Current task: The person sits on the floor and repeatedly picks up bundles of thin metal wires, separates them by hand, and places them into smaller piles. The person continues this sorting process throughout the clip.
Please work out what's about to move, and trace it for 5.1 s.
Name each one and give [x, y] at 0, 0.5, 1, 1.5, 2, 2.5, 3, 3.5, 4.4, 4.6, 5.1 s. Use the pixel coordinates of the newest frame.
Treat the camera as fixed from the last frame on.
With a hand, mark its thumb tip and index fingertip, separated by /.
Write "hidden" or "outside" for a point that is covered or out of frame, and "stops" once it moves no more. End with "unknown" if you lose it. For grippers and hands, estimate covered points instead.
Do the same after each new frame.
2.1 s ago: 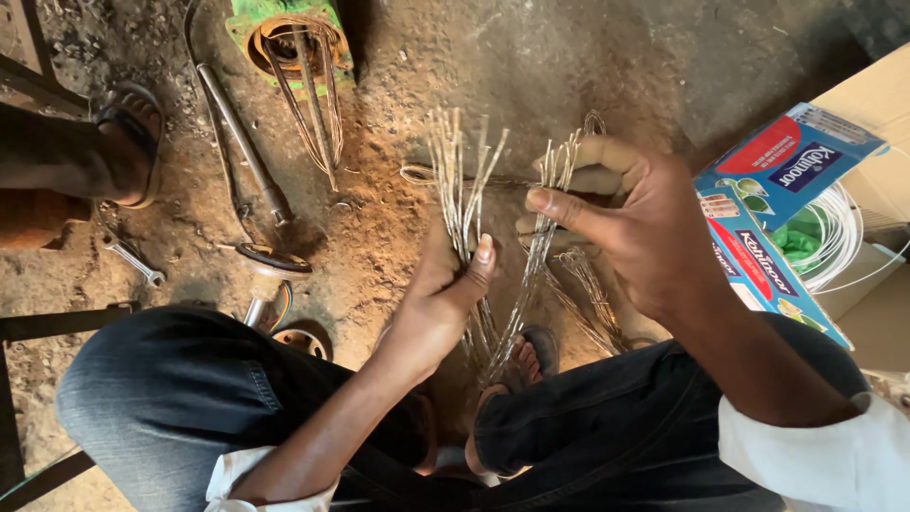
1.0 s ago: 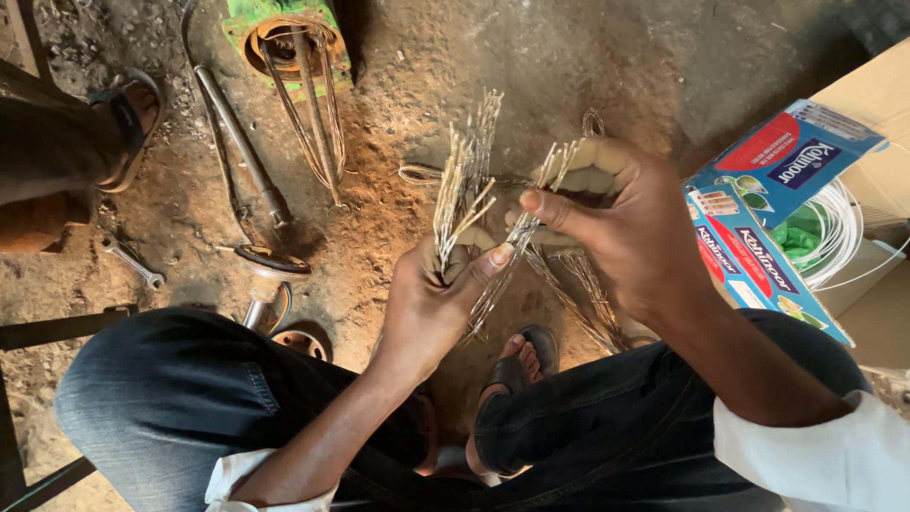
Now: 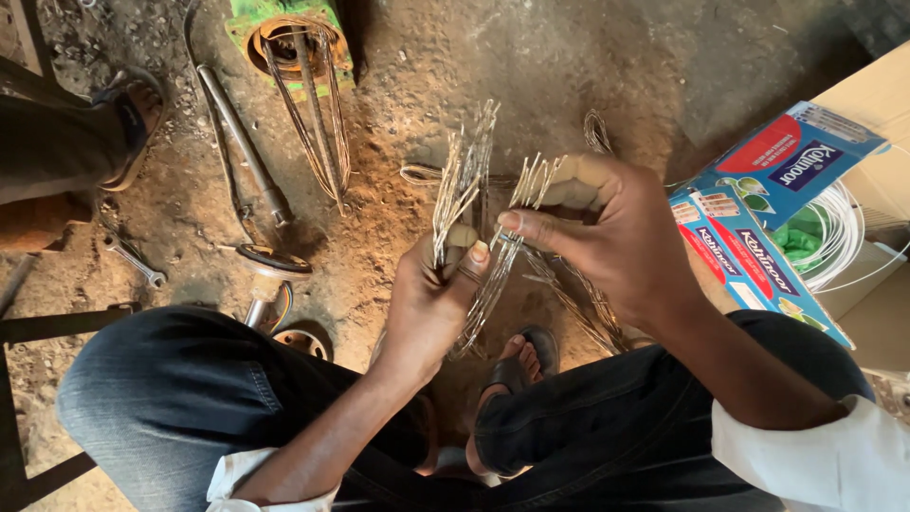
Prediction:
bundle of thin metal wires: [481, 270] [480, 265] [468, 273] [475, 272] [476, 262] [477, 273] [486, 262] [473, 250] stops
left hand: [486, 250]/[484, 258] [504, 259]/[500, 245] [471, 233]/[475, 240] [486, 244]/[491, 253] [477, 235]/[488, 233] [509, 257]/[488, 216] [509, 255]/[510, 235] [489, 240]/[495, 213] [510, 255]/[510, 227] [498, 241]/[499, 213] [512, 258]/[505, 248]
right hand: [513, 224]/[523, 211] [519, 223]/[522, 204] [518, 210]/[528, 205] [519, 209]/[521, 194] [521, 205]/[519, 183] [534, 191]/[546, 180] [535, 199]/[540, 174] [529, 200]/[528, 174] [534, 194]/[531, 144] [535, 190]/[542, 147] [536, 191]/[552, 153]

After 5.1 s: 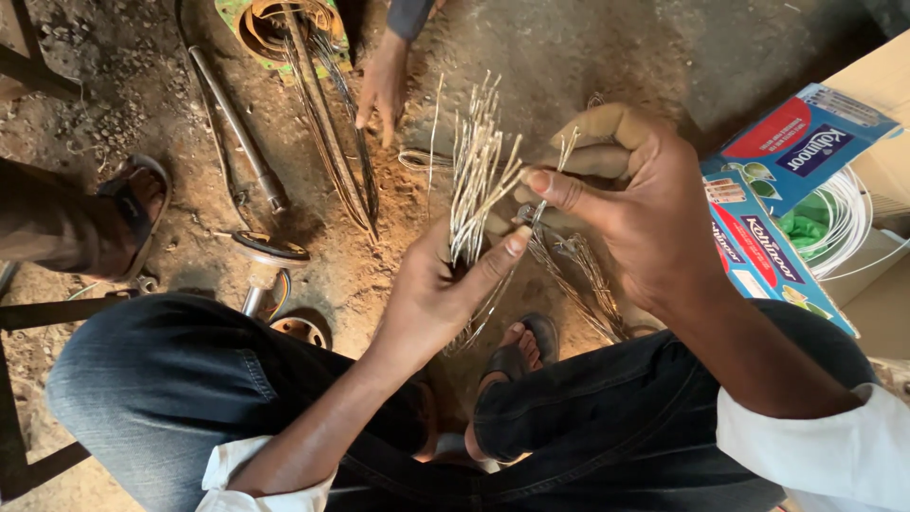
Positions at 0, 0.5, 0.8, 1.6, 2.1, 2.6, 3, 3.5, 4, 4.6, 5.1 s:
bundle of thin metal wires: [473, 235] [461, 227] [458, 227] [464, 226] [463, 218] [432, 201] [424, 219] [426, 250] [448, 271] [416, 253] [423, 260]
left hand: [517, 248]/[510, 238] [507, 248]/[501, 248] [500, 238]/[496, 246] [498, 233]/[501, 232] [492, 236]/[496, 255] [439, 232]/[451, 236] [424, 237]/[440, 259] [358, 189]/[389, 234] [248, 156]/[341, 219] [224, 179]/[289, 257] [292, 229]/[323, 288]
right hand: [541, 180]/[558, 141] [534, 188]/[532, 143] [536, 186]/[538, 132] [538, 184]/[544, 128] [524, 194]/[520, 132] [473, 227]/[485, 162] [453, 243]/[453, 215] [439, 275]/[441, 258] [450, 256]/[443, 253] [473, 284]/[471, 231] [494, 251]/[489, 227]

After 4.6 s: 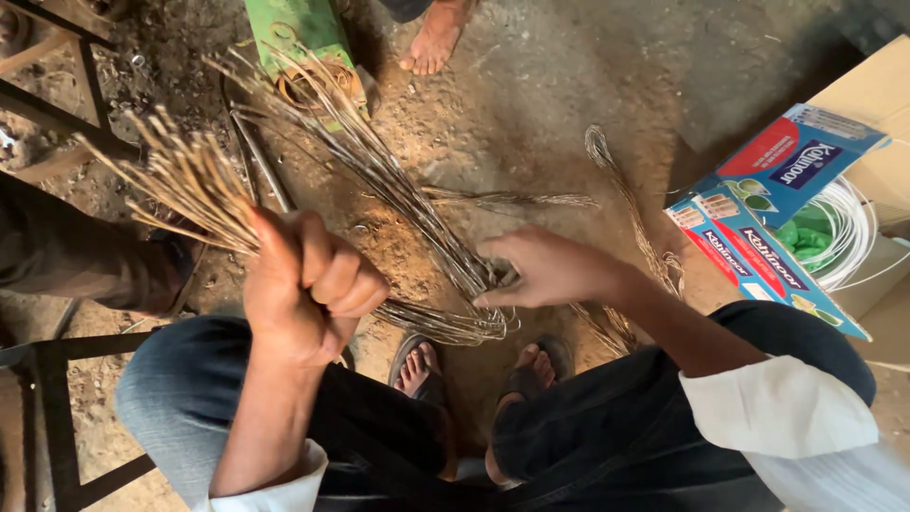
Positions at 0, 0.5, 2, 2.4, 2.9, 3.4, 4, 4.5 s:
bundle of thin metal wires: [419, 277] [419, 281] [445, 300] [441, 297] [429, 233] [502, 201] [497, 219] [491, 227]
left hand: [248, 219]/[303, 283] [301, 258]/[332, 309] [287, 213]/[325, 280] [248, 192]/[303, 262] [417, 217]/[414, 266] [512, 216]/[509, 213] [498, 226]/[496, 202] [468, 238]/[469, 202]
right hand: [478, 305]/[476, 255] [497, 273]/[493, 251] [488, 226]/[471, 228] [499, 219]/[478, 216] [453, 267]/[450, 188] [491, 206]/[499, 189] [494, 210]/[500, 220] [501, 202]/[507, 227]

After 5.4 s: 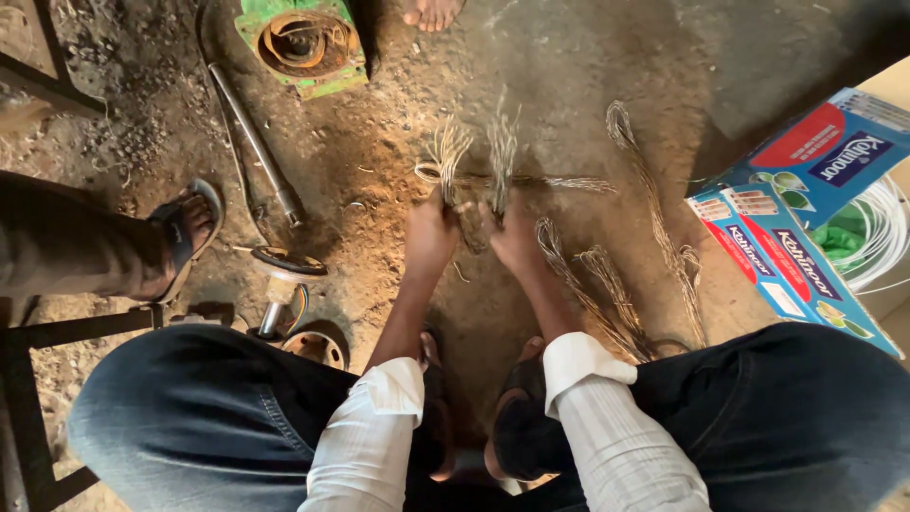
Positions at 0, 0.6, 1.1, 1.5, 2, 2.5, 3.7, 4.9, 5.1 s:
bundle of thin metal wires: [473, 185] [475, 192] [493, 177] [524, 180] [497, 207] [496, 208] [492, 239] [617, 278] [616, 275]
left hand: [449, 209]/[447, 184] [470, 195]/[459, 199] [504, 179]/[502, 171] [484, 190]/[473, 116] [428, 212]/[425, 207] [443, 230]/[414, 225] [452, 257]/[440, 249] [593, 346]/[551, 372] [588, 341]/[573, 368]
right hand: [482, 206]/[507, 186] [508, 172]/[490, 181] [500, 254]/[495, 188] [570, 236]/[556, 177] [552, 248]/[521, 175] [615, 230]/[614, 191] [635, 265]/[604, 165] [734, 136]/[815, 185] [713, 144]/[793, 178]

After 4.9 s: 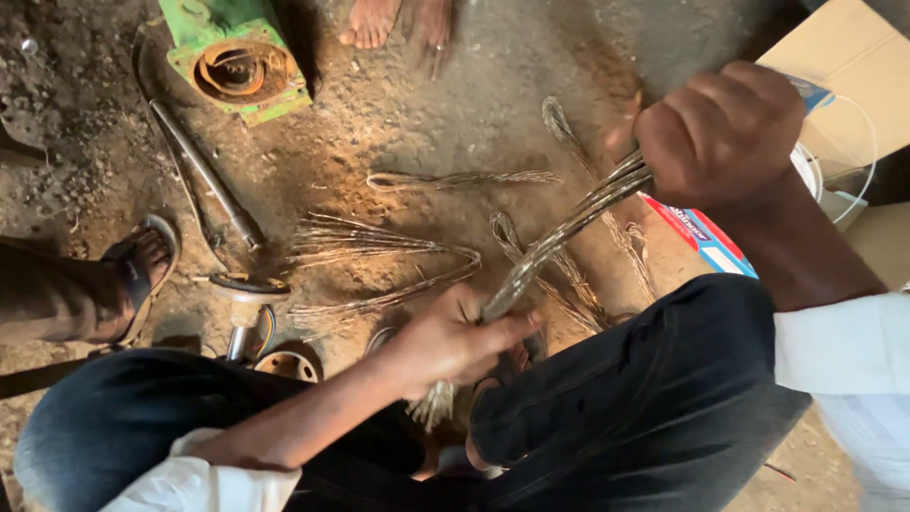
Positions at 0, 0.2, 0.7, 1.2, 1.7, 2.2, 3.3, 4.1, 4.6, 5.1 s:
bundle of thin metal wires: [540, 253] [543, 252] [508, 179] [512, 188] [563, 215] [438, 110] [612, 309] [569, 305] stops
bundle of thin metal wires: [384, 263] [384, 263] [384, 263] [384, 263] [384, 263] [384, 263] [384, 263] [432, 265] [395, 268] [278, 343]
left hand: [532, 321]/[497, 351] [530, 318]/[520, 346] [444, 229]/[416, 215] [451, 239]/[425, 221] [501, 280]/[490, 284] [434, 190]/[417, 214] [414, 324]/[408, 298] [428, 294]/[426, 279] [412, 220]/[413, 216] [404, 250]/[400, 255]
right hand: [617, 113]/[688, 146] [604, 123]/[672, 143] [658, 145]/[654, 124] [640, 172]/[641, 145] [701, 95]/[725, 123] unknown

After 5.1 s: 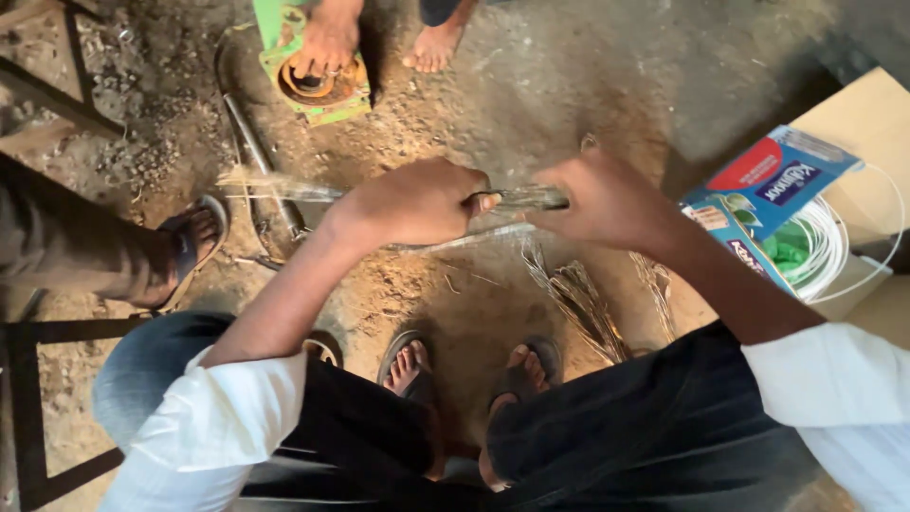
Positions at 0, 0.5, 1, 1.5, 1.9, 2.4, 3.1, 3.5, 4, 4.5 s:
bundle of thin metal wires: [427, 213] [484, 172] [457, 190] [536, 155] [559, 170] [568, 175] [564, 172] [563, 175] [573, 172] [569, 179]
left hand: [480, 202]/[470, 209] [418, 136]/[397, 151] [466, 165]/[471, 168] [519, 234]/[507, 216] [507, 220]/[507, 216] [504, 220]/[508, 220] [497, 224]/[496, 209] [505, 225]/[502, 200] [499, 234]/[497, 220] [497, 238]/[503, 213]
right hand: [523, 223]/[533, 192] [521, 219]/[525, 224] [487, 253]/[486, 246] [523, 161]/[507, 156] [540, 173]/[529, 168] [543, 180]/[537, 166] [544, 175]/[544, 157] [552, 174]/[557, 160] stops

